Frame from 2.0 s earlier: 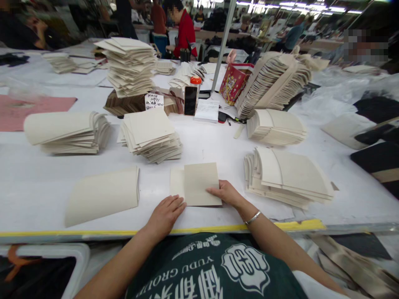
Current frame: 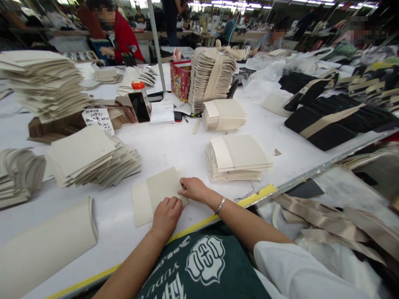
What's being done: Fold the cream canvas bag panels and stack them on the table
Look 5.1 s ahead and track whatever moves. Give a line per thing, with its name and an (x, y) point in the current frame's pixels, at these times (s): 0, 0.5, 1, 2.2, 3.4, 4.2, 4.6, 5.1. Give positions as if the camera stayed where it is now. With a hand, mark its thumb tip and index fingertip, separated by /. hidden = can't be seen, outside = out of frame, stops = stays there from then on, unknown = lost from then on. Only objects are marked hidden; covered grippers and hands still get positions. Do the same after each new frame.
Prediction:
square beige canvas panel: (166, 189) (164, 193) (161, 198) (162, 194) (161, 188) (156, 193) stops
left hand: (181, 206)/(179, 207) (180, 218)/(182, 211) (143, 208)/(145, 201) (155, 205)/(147, 187) (153, 195)/(150, 186) (151, 204)/(143, 191) (153, 207)/(144, 191) (153, 208)/(144, 190)
right hand: (179, 193)/(183, 189) (179, 195)/(183, 193) (178, 196)/(182, 195) (176, 194)/(181, 194) (175, 177)/(179, 182) (146, 185)/(143, 181) (148, 184)/(143, 183) (147, 185)/(146, 187)

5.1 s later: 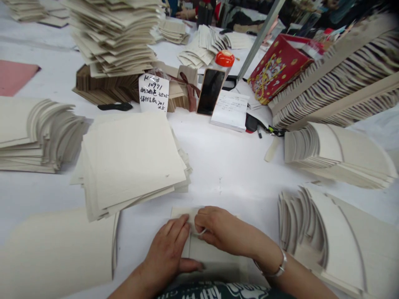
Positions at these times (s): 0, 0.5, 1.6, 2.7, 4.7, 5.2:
square beige canvas panel: (213, 253) (209, 238) (211, 242) (260, 283) hidden outside
long cream canvas panel: (181, 214) (181, 214) (181, 214) (191, 281) (387, 276) (352, 259)
left hand: (200, 270)/(189, 225) (199, 269)/(189, 228) (195, 242)/(195, 221) (214, 258)/(199, 259) outside (114, 217)/(122, 207)
right hand: (203, 234)/(201, 237) (197, 242)/(201, 199) (205, 209)/(200, 194) (255, 243)/(245, 230) outside/(385, 282) unknown

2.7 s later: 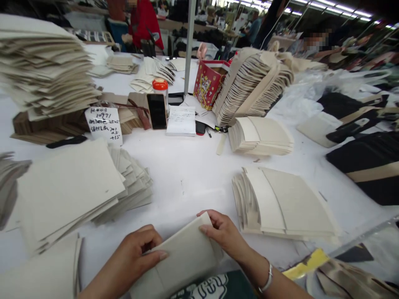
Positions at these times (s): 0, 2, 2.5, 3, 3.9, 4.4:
square beige canvas panel: (187, 253) (368, 256) (348, 250) stops
long cream canvas panel: (148, 282) (323, 249) (300, 253) stops
long cream canvas panel: (42, 274) (42, 274) (42, 274) outside outside (183, 252)
left hand: (166, 253)/(155, 259) outside (48, 244)/(61, 234) outside unknown
right hand: (202, 228)/(198, 220) (304, 243)/(293, 221) unknown

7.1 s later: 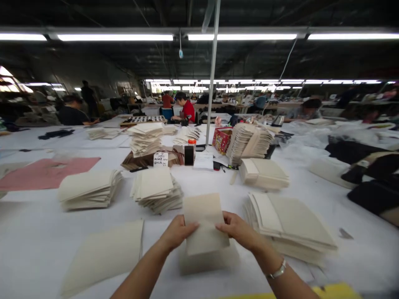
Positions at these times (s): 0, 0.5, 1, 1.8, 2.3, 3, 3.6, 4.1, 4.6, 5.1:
square beige canvas panel: (205, 223) (237, 223) (203, 242) (200, 247) (199, 248) (199, 250) (200, 248) (201, 247) (201, 245) (201, 243)
left hand: (200, 224)/(204, 222) (192, 266)/(196, 257) (177, 290)/(185, 277) (175, 292)/(183, 281) (175, 294)/(182, 282) (175, 293)/(182, 281) (176, 292)/(183, 279) (180, 291)/(184, 268) (192, 284)/(190, 277) (197, 275)/(191, 279)
right hand: (217, 224)/(211, 220) (248, 231)/(244, 224) (214, 247)/(210, 242) (209, 253)/(207, 247) (208, 253)/(207, 248) (208, 254)/(207, 249) (208, 254)/(207, 247) (209, 253)/(207, 247) (209, 251)/(208, 246) (214, 253)/(215, 249)

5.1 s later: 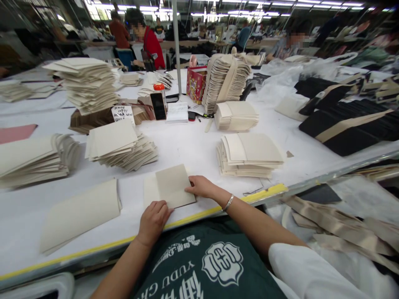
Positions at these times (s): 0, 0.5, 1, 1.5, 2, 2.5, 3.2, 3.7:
square beige canvas panel: (175, 186) (174, 185) (174, 183) (175, 184) (174, 191) (178, 194) (178, 194) (172, 191)
left hand: (171, 209)/(167, 213) (175, 207)/(168, 210) (183, 207)/(188, 202) (185, 208)/(194, 200) (157, 193)/(155, 185) (162, 196)/(155, 183) (163, 202)/(161, 183) (162, 195)/(163, 181)
right hand: (186, 190)/(188, 187) (186, 190)/(189, 187) (186, 190)/(189, 186) (188, 187)/(191, 185) (184, 181)/(189, 188) (184, 183)/(191, 189) (185, 183)/(190, 189) (175, 195)/(172, 175)

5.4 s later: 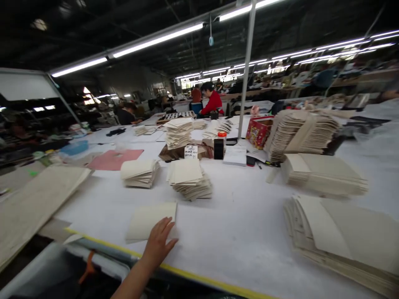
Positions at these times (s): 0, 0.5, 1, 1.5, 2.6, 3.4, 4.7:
long cream canvas panel: (150, 221) (149, 219) (213, 228) (177, 216) stops
square beige canvas panel: (186, 170) (186, 170) (186, 170) (182, 171) (197, 156) (266, 219) (236, 234)
left hand: (175, 236)/(175, 224) (156, 229)/(162, 220) (202, 235)/(205, 226) (170, 179)/(172, 175) (176, 177)/(174, 173) (218, 249)/(223, 236) (206, 261)/(214, 253)

